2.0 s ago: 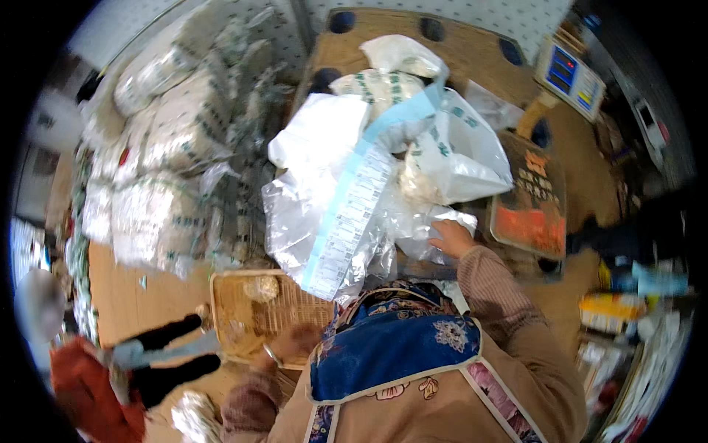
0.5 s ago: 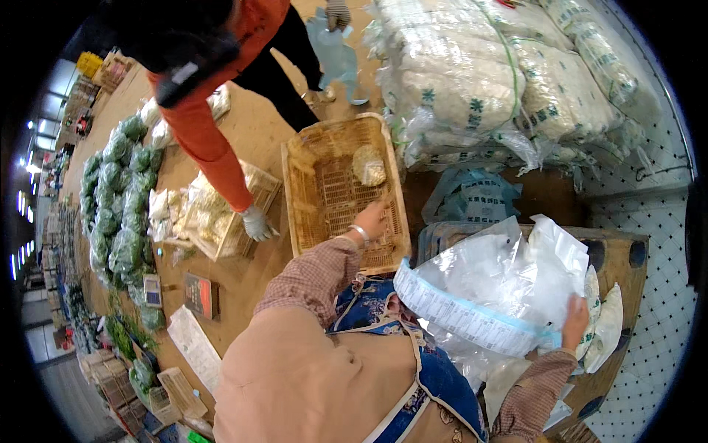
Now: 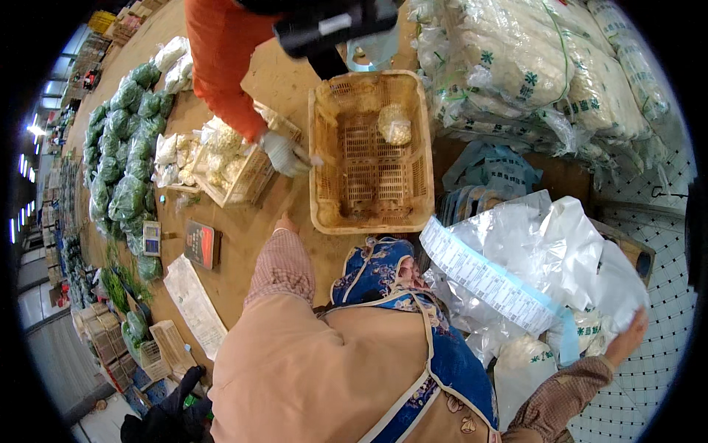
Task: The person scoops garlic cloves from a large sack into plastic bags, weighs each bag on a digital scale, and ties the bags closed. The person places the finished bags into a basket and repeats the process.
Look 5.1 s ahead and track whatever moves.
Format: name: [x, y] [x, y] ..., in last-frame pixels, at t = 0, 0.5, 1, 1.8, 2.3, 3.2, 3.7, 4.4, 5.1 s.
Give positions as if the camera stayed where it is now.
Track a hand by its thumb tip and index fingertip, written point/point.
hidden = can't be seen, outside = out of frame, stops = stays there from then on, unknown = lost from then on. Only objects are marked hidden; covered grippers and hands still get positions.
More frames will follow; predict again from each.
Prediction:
translucent plastic carrier bag: [586, 266] [582, 275] [533, 284] [500, 369] [485, 424] [484, 431] [473, 430] [469, 434] outside
left hand: [293, 227]/[284, 213] [349, 158]/[346, 140] [534, 280]/[528, 281] [507, 383]/[516, 381] outside outside outside outside outside
right hand: [636, 310]/[642, 307] [623, 332]/[618, 327] [532, 324]/[538, 318] [451, 394]/[451, 389] outside outside outside outside outside

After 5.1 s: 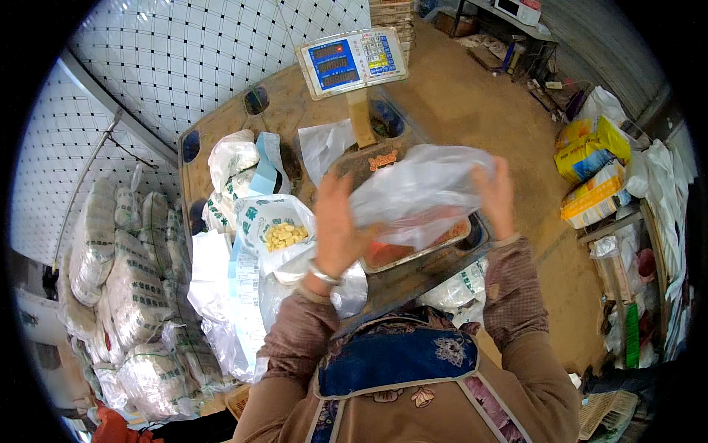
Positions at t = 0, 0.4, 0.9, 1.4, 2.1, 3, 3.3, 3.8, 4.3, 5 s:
translucent plastic carrier bag: [420, 197] [411, 203] [409, 195] [385, 193] [392, 207] [352, 212] [352, 212] [331, 202] [418, 182] [402, 205]
green-printed white garlic bag: [279, 233] [279, 233] [279, 233] [279, 233] [279, 233] [279, 233] [270, 245] [360, 231] [392, 206] [399, 213]
left hand: [362, 210]/[351, 178] [333, 217]/[339, 202] [315, 187]/[325, 184] [319, 188]/[318, 187] [386, 229]/[381, 208] [170, 411]/[158, 316] [236, 262]/[234, 251] [346, 217]/[357, 212] [349, 171]/[346, 170] [366, 280]/[363, 266]
right hand: [476, 168]/[482, 160] [494, 187]/[494, 174] [496, 168]/[490, 161] [450, 185]/[449, 170] [401, 197]/[402, 182] [315, 259]/[311, 193] [274, 227]/[275, 216] [354, 186]/[352, 162] [380, 205]/[371, 191] [464, 221]/[464, 202]

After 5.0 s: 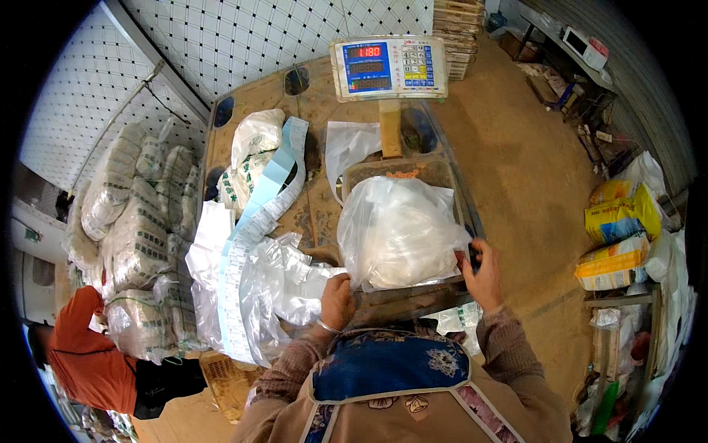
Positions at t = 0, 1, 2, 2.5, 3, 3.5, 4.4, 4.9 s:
translucent plastic carrier bag: [400, 235] [406, 209] [381, 232] [376, 243] [308, 235] [382, 219] [393, 208] [393, 208]
green-printed white garlic bag: [400, 238] [410, 222] [392, 176] [425, 137] [163, 158] [158, 248] [151, 250] [151, 250]
green-printed white garlic bag: [257, 136] [257, 136] [257, 136] [257, 136] [257, 136] [257, 136] [251, 133] [213, 110]
left hand: [349, 293]/[350, 280] [366, 191]/[361, 178] [335, 175]/[335, 185] [340, 196]/[323, 174] [158, 205]/[161, 203] [171, 241]/[166, 241] [241, 151]/[247, 153] [189, 74]/[196, 74]
right hand: [464, 265]/[469, 246] [473, 188]/[479, 181] [440, 125]/[448, 112] [512, 103]/[518, 99] [341, 99]/[344, 34] [386, 232]/[388, 216] [384, 310]/[389, 301] [363, 295]/[368, 285]

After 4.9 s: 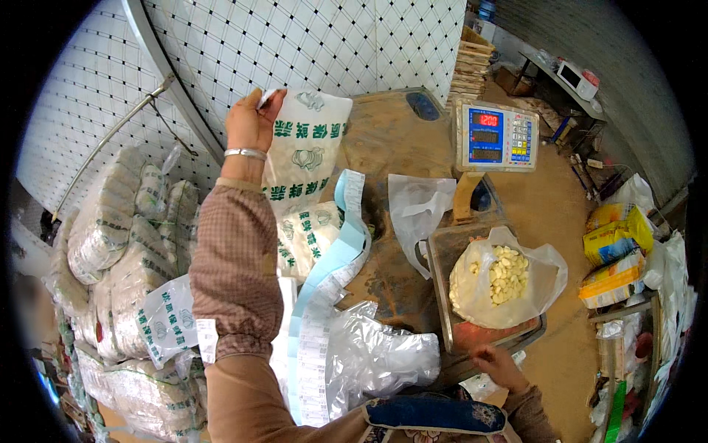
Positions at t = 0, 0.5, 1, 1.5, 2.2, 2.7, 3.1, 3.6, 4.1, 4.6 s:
green-printed white garlic bag: [304, 153] [348, 319] [349, 324] [371, 307] [392, 311] [399, 316] [389, 324] [394, 313] [373, 322] [378, 315]
small printed plastic scrap: hidden hidden hidden hidden hidden hidden hidden [409, 265] [398, 251] [227, 283]
left hand: [256, 90]/[265, 94] [191, 242]/[225, 260] [327, 334]/[353, 311] [343, 288]/[316, 275] [359, 290]/[360, 276] [366, 295]/[364, 296] [376, 296]/[372, 296] [377, 295]/[379, 293] [393, 286]/[369, 250] [208, 313]/[185, 306]
right hand: [476, 361]/[475, 350] [407, 299]/[415, 266] [350, 336]/[376, 314] [414, 300]/[414, 286] [405, 276]/[406, 257] [435, 274]/[437, 271] [397, 293]/[396, 291] [414, 253]/[412, 255] [404, 253]/[400, 239] [394, 313]/[396, 283]

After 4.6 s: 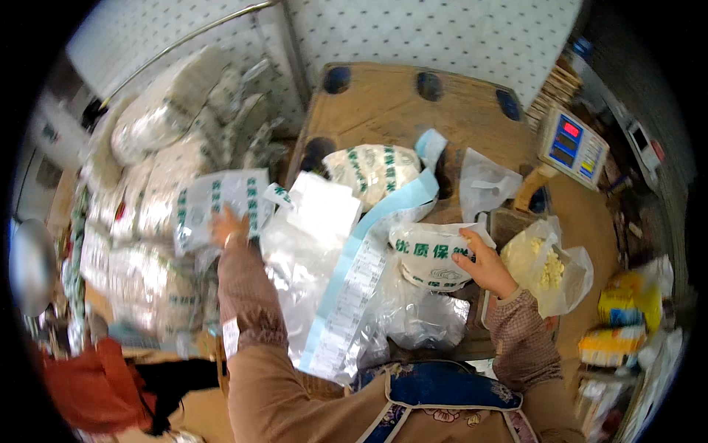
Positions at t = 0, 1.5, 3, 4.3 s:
green-printed white garlic bag: [437, 255] [576, 324] [555, 322] [560, 333]
left hand: [249, 219]/[227, 206] [545, 284]/[556, 294] [534, 292]/[547, 301] [538, 298]/[544, 307]
right hand: [453, 256]/[460, 232] [601, 248]/[600, 237] [553, 245]/[554, 243] [584, 262]/[587, 256]

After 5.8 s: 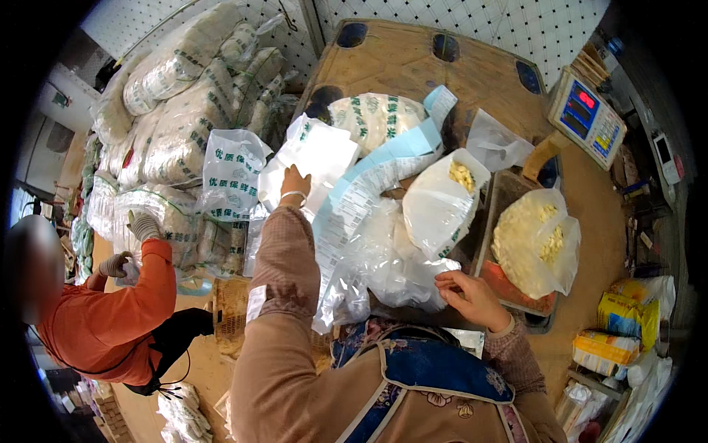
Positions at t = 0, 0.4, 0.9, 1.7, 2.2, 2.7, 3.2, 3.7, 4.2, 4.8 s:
translucent plastic carrier bag: [310, 161] [313, 165] [314, 143] [330, 147] [352, 150] [373, 164] [453, 184] [387, 314] [413, 305] [431, 311]
handful of peeled garlic cloves: hidden hidden hidden hidden hidden hidden hidden hidden [547, 224] [479, 282]
left hand: [310, 177]/[296, 170] [322, 190]/[321, 188] [298, 168]/[298, 171] [302, 161]/[305, 161] [330, 157]/[337, 153] [394, 183]/[380, 173] [371, 213]/[343, 164] [358, 238]/[369, 223] [403, 272]/[398, 260] [428, 238]/[438, 250]
right hand: [445, 293]/[441, 280] [400, 279]/[394, 267] [301, 201]/[309, 176] [341, 171]/[337, 169] [360, 140]/[361, 154] [412, 161]/[413, 170] [555, 166]/[553, 161] [550, 235]/[556, 224] [531, 231]/[541, 218] [479, 275]/[472, 258]

